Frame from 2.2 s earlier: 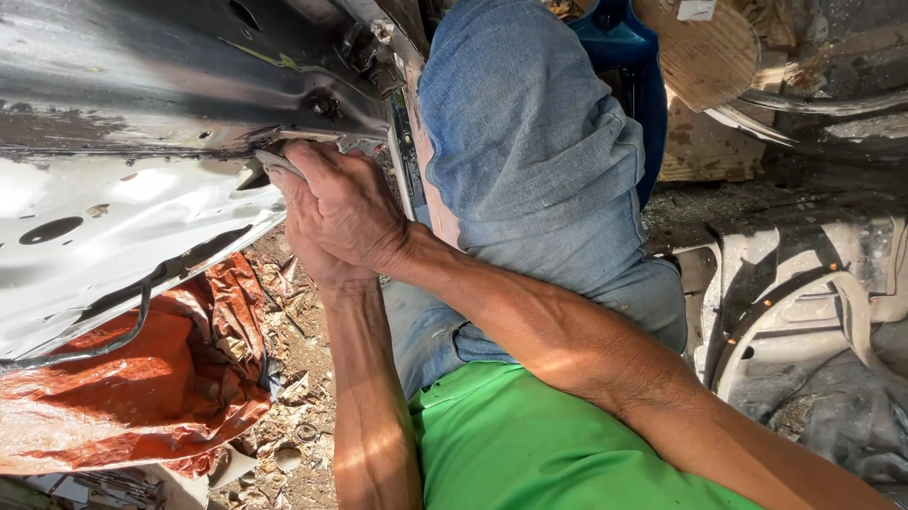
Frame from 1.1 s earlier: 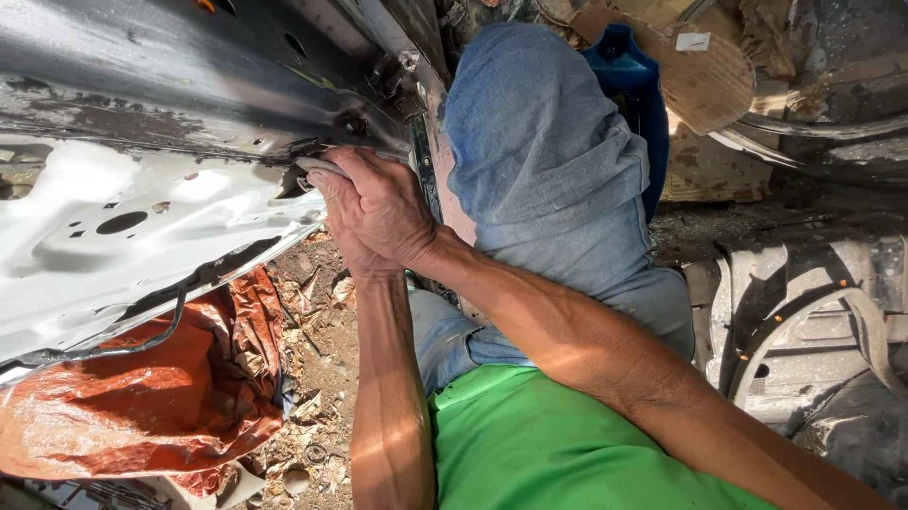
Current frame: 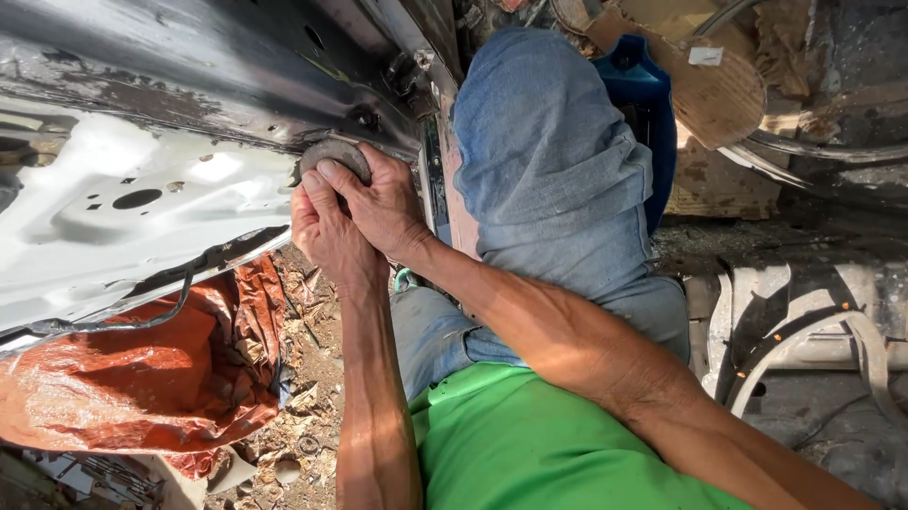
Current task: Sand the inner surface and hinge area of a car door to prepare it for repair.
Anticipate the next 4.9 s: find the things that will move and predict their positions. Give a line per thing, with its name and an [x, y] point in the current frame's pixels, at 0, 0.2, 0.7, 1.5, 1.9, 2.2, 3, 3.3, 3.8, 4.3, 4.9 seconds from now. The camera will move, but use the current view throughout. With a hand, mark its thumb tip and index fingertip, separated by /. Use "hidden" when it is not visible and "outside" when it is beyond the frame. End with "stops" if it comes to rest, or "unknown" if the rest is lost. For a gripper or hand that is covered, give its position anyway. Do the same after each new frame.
round gray-brown sanding disc: [333, 166] [331, 160] [278, 126] [325, 163] [306, 195] [296, 184] [312, 190] [326, 174] [313, 168] [302, 177] [289, 181]
left hand: [306, 170]/[326, 171] [303, 173]/[323, 174] [270, 175]/[288, 175] [306, 177]/[310, 185] [300, 190]/[298, 199] [292, 184]/[291, 196] [289, 194]/[296, 206] [306, 181]/[318, 186] [290, 178]/[304, 193] [280, 187]/[293, 195] [278, 189]/[272, 183]
right hand: [314, 165]/[323, 166] [313, 160]/[321, 158] [269, 144]/[265, 127] [301, 160]/[311, 156] [299, 172]/[311, 183] [293, 166]/[298, 184] [308, 165]/[318, 183] [306, 159]/[317, 174] [292, 159]/[305, 172] [291, 162]/[302, 170] [292, 167]/[306, 180]

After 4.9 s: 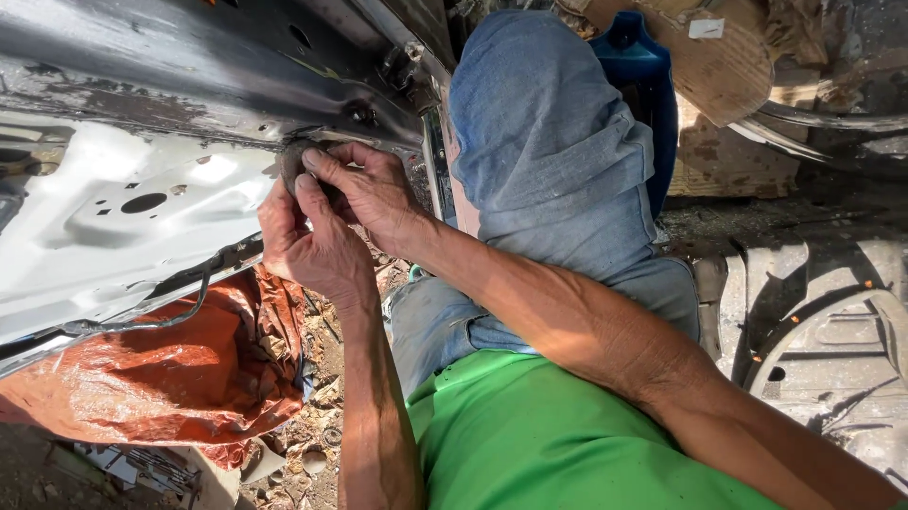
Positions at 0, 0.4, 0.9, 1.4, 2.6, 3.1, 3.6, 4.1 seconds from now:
round gray-brown sanding disc: [304, 167] [285, 204] [333, 215] [295, 178] [203, 180] [186, 156] [129, 133] [307, 188]
left hand: [292, 174]/[287, 169] [285, 233]/[299, 222] [325, 228]/[329, 229] [241, 235]/[224, 222] [393, 218]/[397, 211] [392, 215]/[399, 208] [404, 223]/[407, 216] [318, 222]/[322, 212]
right hand: [306, 154]/[320, 167] [286, 194]/[295, 193] [325, 218]/[335, 203] [292, 186]/[298, 168] [235, 177]/[203, 173] [213, 151]/[181, 150] [158, 127]/[70, 108] [305, 190]/[321, 193]

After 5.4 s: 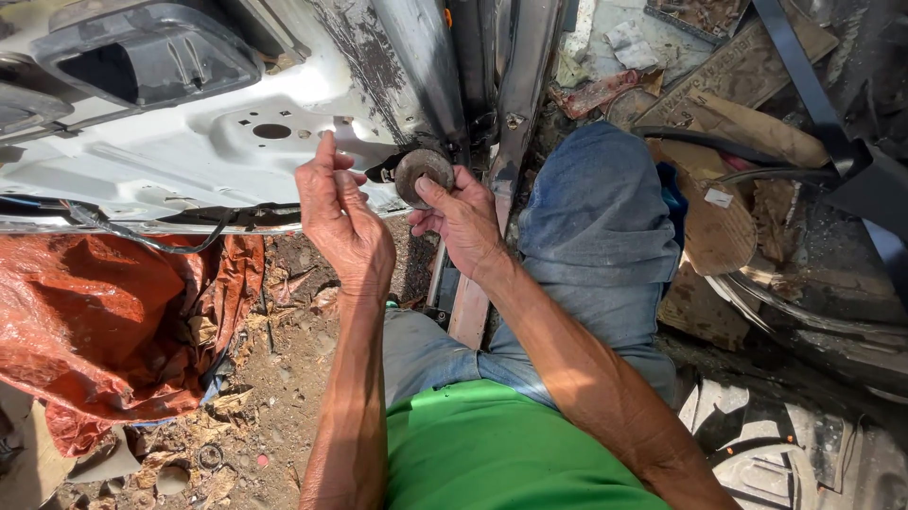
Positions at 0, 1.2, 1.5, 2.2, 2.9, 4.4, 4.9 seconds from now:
round gray-brown sanding disc: [424, 178] [458, 155] [414, 104] [388, 107] [388, 76] hidden [370, 82]
left hand: [329, 165]/[326, 129] [382, 177]/[360, 87] [382, 175]/[375, 138] [441, 165]/[397, 123] [453, 169]/[404, 111] [233, 9]/[231, 25] [186, 67]/[132, 32]
right hand: [419, 180]/[426, 179] [454, 155]/[462, 157] [396, 109]/[408, 100] [377, 103]/[384, 109] [381, 77]/[386, 93] unknown

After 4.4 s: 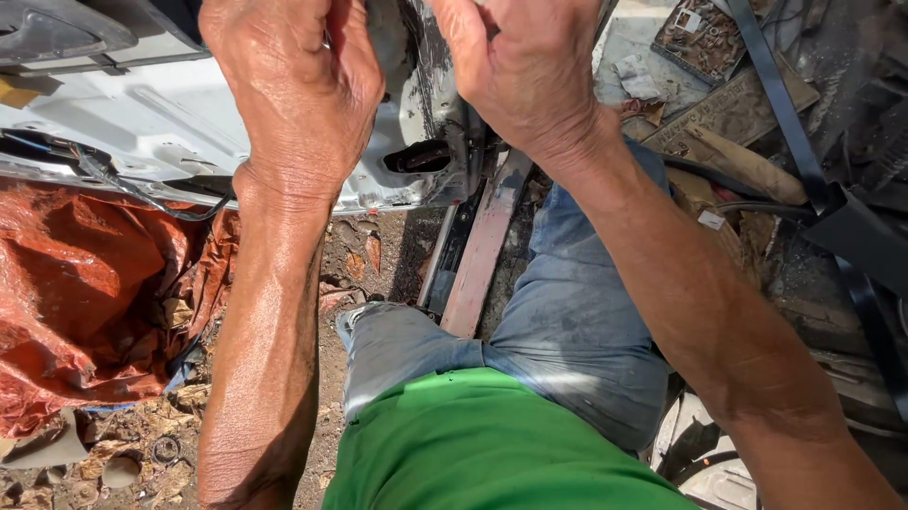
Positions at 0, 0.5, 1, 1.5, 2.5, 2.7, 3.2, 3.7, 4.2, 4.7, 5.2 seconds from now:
round gray-brown sanding disc: hidden [439, 75] [422, 66] [448, 118] [455, 108] [449, 97] [447, 71] [452, 110] [469, 107] stops
left hand: outside [288, 34]/outside [321, 37]/[315, 30] [328, 50]/[318, 32] [332, 46]/[329, 45] [334, 44]/[328, 45] [337, 41]/[331, 52] [336, 42]/[331, 35] [337, 37]/[332, 52] [347, 40]/[341, 74] [341, 36]/[337, 66]

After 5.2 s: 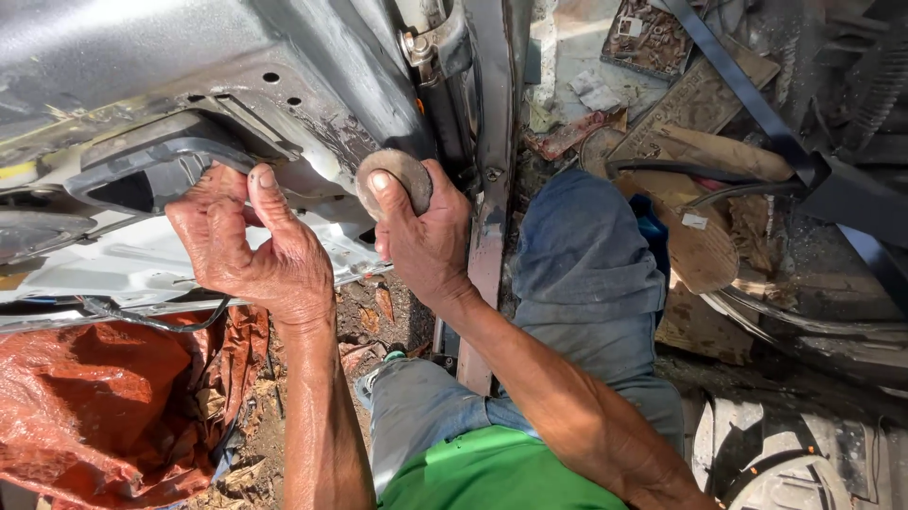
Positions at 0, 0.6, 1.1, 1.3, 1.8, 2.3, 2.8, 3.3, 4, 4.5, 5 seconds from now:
round gray-brown sanding disc: [393, 184] [395, 183] [396, 196] [412, 212] [382, 189] [384, 194] [396, 219] [383, 213] [371, 208] [357, 207] [414, 234]
left hand: [255, 163]/[258, 189] [252, 162]/[256, 178] [382, 241]/[373, 225] [392, 249]/[414, 244] [359, 221]/[393, 227] [367, 224]/[391, 233] [375, 238]/[378, 230] [400, 220]/[392, 215] [379, 214]/[384, 211] [363, 220]/[360, 210] [422, 241]/[423, 245]
right hand: [379, 180]/[388, 189] [383, 181]/[388, 191] [379, 189]/[391, 204] [390, 205]/[402, 217] [358, 194]/[372, 208] [362, 187]/[374, 200] [382, 202]/[383, 217] [387, 203]/[393, 242] [386, 190]/[381, 230] [365, 182]/[360, 229] [412, 217]/[397, 241]

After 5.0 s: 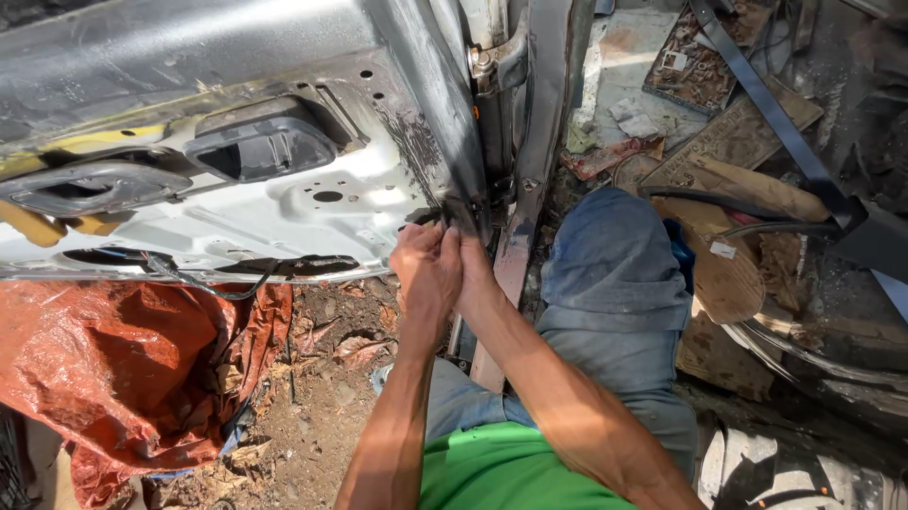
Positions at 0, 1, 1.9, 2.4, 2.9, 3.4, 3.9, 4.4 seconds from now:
round gray-brown sanding disc: [444, 222] [420, 205] [416, 184] [446, 200] [435, 177] [432, 205] [434, 201] [417, 157]
left hand: [452, 229]/[452, 233] [419, 203]/[422, 202] [404, 207]/[396, 185] [435, 202]/[449, 208] [425, 190]/[448, 201] [415, 180]/[446, 180] [421, 206]/[451, 205] [407, 170]/[446, 171]
right hand: [443, 207]/[428, 228] [425, 191]/[421, 214] [417, 164]/[423, 177] [437, 202]/[447, 211] [424, 176]/[442, 192] [419, 205]/[438, 219] [421, 208]/[444, 216] [396, 172]/[421, 187]

